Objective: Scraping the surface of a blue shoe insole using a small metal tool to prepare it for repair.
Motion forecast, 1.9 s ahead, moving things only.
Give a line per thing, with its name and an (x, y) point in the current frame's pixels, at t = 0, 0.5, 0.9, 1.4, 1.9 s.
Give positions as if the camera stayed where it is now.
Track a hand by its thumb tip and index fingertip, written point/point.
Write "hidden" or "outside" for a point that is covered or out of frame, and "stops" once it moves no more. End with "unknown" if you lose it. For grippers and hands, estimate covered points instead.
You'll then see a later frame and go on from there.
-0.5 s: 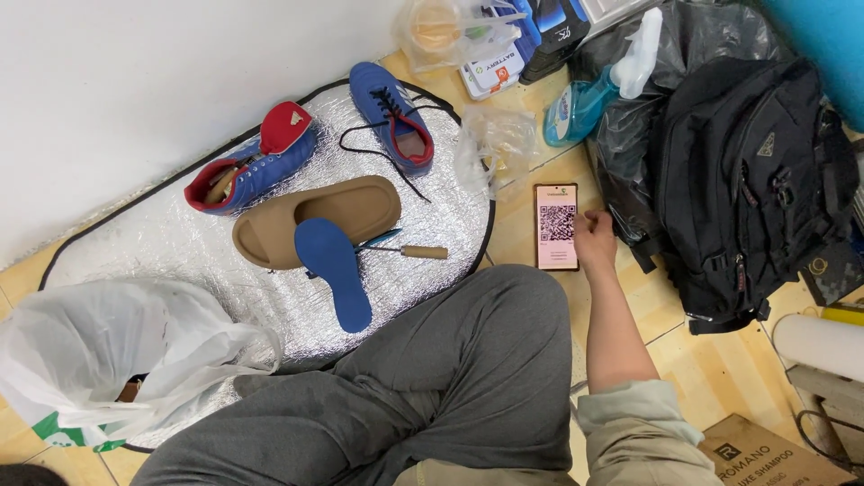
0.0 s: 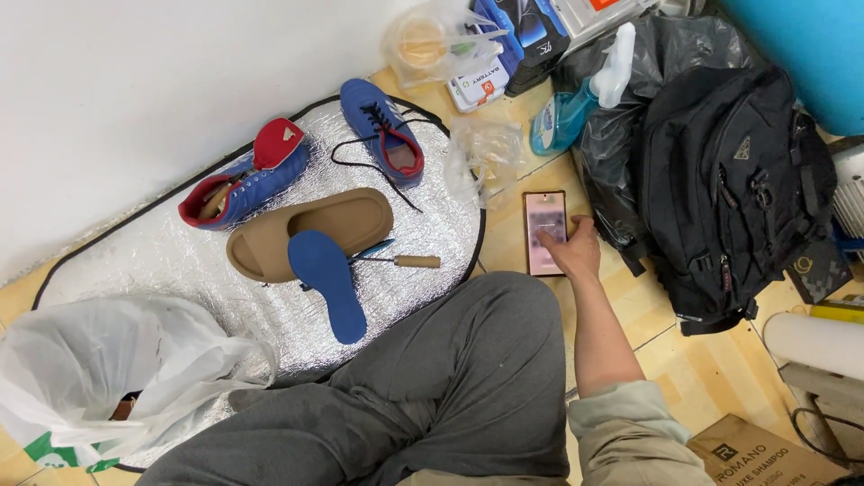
right hand: (540, 233)/(572, 219) (542, 241)/(568, 219) (552, 236)/(566, 218) (571, 233)/(568, 225) (577, 235)/(569, 227)

